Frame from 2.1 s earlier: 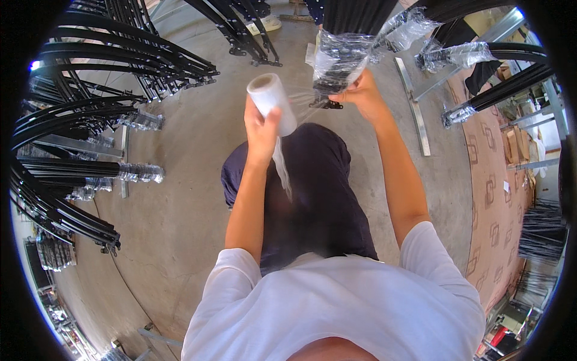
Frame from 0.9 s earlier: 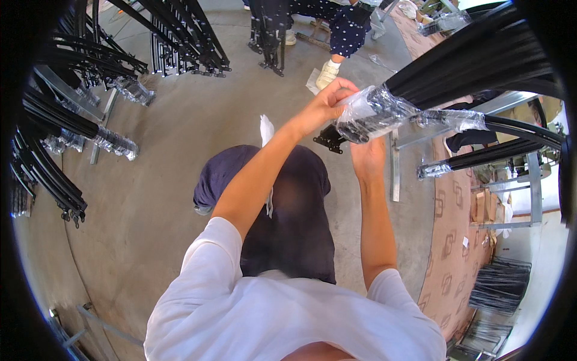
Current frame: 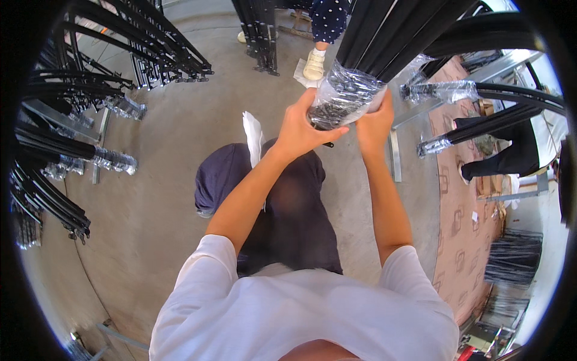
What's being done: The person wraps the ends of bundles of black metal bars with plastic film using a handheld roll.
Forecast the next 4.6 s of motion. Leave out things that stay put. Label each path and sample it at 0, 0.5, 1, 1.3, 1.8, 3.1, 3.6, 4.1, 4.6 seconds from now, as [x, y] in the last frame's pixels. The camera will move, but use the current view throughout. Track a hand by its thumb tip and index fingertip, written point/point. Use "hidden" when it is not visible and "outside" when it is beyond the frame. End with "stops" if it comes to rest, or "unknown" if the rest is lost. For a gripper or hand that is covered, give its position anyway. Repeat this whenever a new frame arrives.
roll of clear plastic film: [374, 101] [358, 132] [361, 136] [318, 184] [342, 134] [330, 128] [271, 259] [268, 241] [268, 241]
bundle of black metal bars: [383, 45] [337, 56] [342, 51] [355, 49] [350, 40] [352, 20] [417, 21] stops
left hand: [345, 129]/[330, 96] [343, 123]/[338, 91] [356, 112]/[360, 98] [365, 101]/[369, 89] [371, 79]/[375, 78] [379, 52]/[376, 50] [222, 143]/[225, 136] [255, 151]/[245, 145] [251, 156]/[245, 156]
right hand: [349, 98]/[370, 86] [356, 135]/[352, 114] [362, 140]/[365, 113] [309, 226]/[324, 156] [347, 136]/[356, 101] [321, 131]/[338, 105] [281, 269]/[263, 249] [266, 168]/[272, 168] [281, 128]/[284, 133]

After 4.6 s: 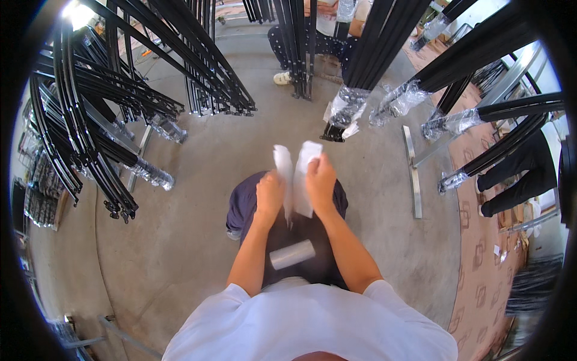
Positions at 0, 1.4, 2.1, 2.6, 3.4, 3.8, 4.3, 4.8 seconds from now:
bundle of black metal bars: [296, 47] [296, 47] [315, 55] [338, 47] [293, 57] [285, 60] [294, 72] [284, 77]
white padding sheet: [307, 179] [326, 111] [323, 105] [321, 98] [316, 105] [308, 110] [306, 120] [303, 125]
left hand: [285, 181]/[280, 181] [315, 95]/[312, 91] [299, 86]/[296, 86] [289, 87]/[298, 74] [281, 99]/[288, 82] [276, 99]/[273, 92] [283, 110]/[283, 100] [272, 110]/[273, 108]
right hand: [312, 158]/[314, 163] [331, 100]/[334, 99] [331, 86]/[328, 83] [339, 79]/[335, 73] [316, 88]/[309, 86] [304, 89]/[296, 88] [310, 95]/[304, 94] [307, 100]/[299, 95]

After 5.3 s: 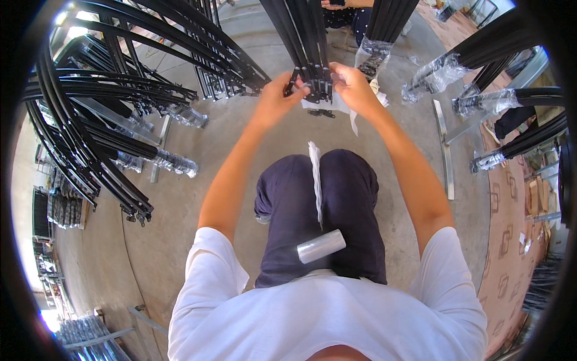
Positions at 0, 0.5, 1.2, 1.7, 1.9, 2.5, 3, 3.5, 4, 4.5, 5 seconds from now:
bundle of black metal bars: [303, 47] [303, 46] [305, 52] [307, 40] [312, 39] [312, 49] [311, 43] [324, 36] [325, 32] [331, 26] [331, 24]
white padding sheet: [330, 103] [332, 98] [321, 101] [327, 88] [328, 88] [317, 92] [303, 86] [302, 86] [298, 88] [301, 81] [300, 77]
left hand: [302, 93]/[298, 86] [298, 85]/[291, 87] [286, 83]/[298, 87] [297, 73]/[291, 70] [296, 71]/[292, 67] [302, 74]/[306, 55] [299, 75]/[294, 63] [303, 80]/[309, 72] [302, 74]/[312, 66] [305, 84]/[313, 70] [302, 83]/[299, 79]
right hand: [332, 77]/[322, 69] [337, 80]/[331, 76] [334, 80]/[336, 77] [339, 74]/[342, 72] [342, 73]/[344, 71] [335, 62]/[328, 45] [313, 87]/[309, 75] [312, 87]/[308, 71] [306, 88]/[300, 66] [307, 88]/[308, 69] [306, 85]/[310, 77]

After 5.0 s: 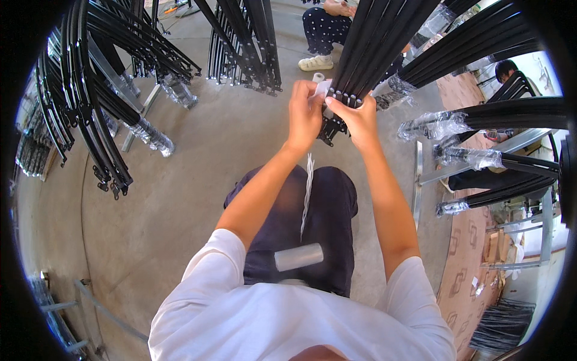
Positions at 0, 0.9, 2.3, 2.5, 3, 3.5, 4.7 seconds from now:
roll of clear plastic film: [298, 257] [298, 257] [287, 258] [332, 203] [359, 127] [358, 128] [380, 125]
bundle of black metal bars: [374, 52] [364, 59] [335, 132] [349, 113] [376, 65] [376, 65] [388, 71]
white padding sheet: [323, 89] [319, 89] hidden hidden hidden hidden [350, 98]
left hand: [320, 95]/[320, 90] [321, 99]/[307, 88] [340, 90]/[333, 84] [333, 98]/[327, 94] [351, 123]/[350, 112] [347, 108]/[344, 109] [341, 146]/[366, 110]
right hand: [328, 99]/[333, 92] [328, 94]/[333, 89] [296, 271]/[288, 245] [323, 224]/[324, 191] [358, 132]/[368, 112] [354, 131]/[369, 112] [402, 117]/[383, 113]

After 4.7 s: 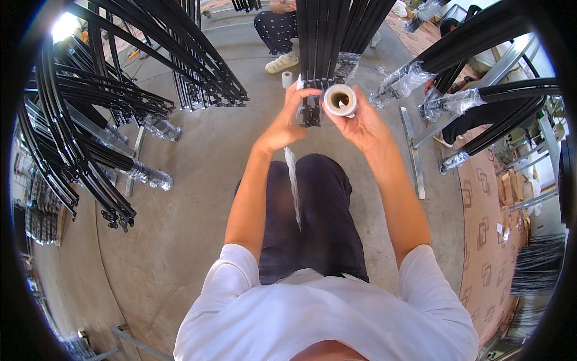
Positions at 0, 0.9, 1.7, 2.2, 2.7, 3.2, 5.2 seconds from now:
roll of clear plastic film: [340, 101] [339, 96] [351, 95] [334, 85] [333, 73] [332, 61] [270, 61]
bundle of black metal bars: [319, 50] [316, 45] [316, 45] [304, 43] [305, 38] [293, 36] [289, 34]
white padding sheet: [301, 86] [294, 87] [301, 92] [289, 88] [292, 96] [279, 106] [275, 109]
left hand: [308, 131]/[319, 92] [301, 95]/[303, 97] [292, 100]/[296, 100] [283, 77]/[288, 72] [280, 84]/[288, 87] [250, 90]/[265, 99] [287, 73]/[293, 60]
right hand: [357, 87]/[338, 89] [345, 103]/[360, 90] [334, 99]/[354, 80] [324, 87]/[329, 68] [310, 73]/[305, 50] [321, 70]/[333, 47] [276, 86]/[276, 67]

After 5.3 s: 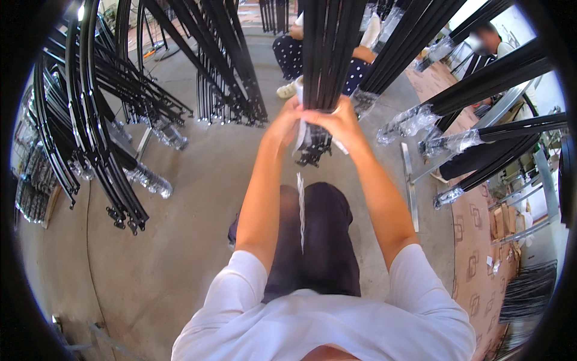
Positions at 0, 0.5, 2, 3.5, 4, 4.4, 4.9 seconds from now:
roll of clear plastic film: [299, 90] hidden [277, 131] [356, 117] [346, 118] [315, 114] [279, 110]
bundle of black metal bars: [328, 65] [328, 52] [340, 67] [316, 79] [313, 87] [310, 87] [307, 86]
white padding sheet: [301, 134] [301, 137] [299, 135] [325, 154] [315, 148] [311, 147] [302, 146]
left hand: [311, 106]/[317, 94] [316, 109]/[321, 94] [281, 150]/[283, 118] [332, 128]/[332, 113] [325, 126]/[326, 110] [307, 121]/[301, 107] [293, 135]/[278, 116]
right hand: [303, 115]/[304, 103] [304, 118]/[310, 90] [305, 112]/[317, 102] [347, 115]/[352, 92] [339, 111]/[339, 92] [312, 113]/[302, 90] [296, 99]/[283, 101]

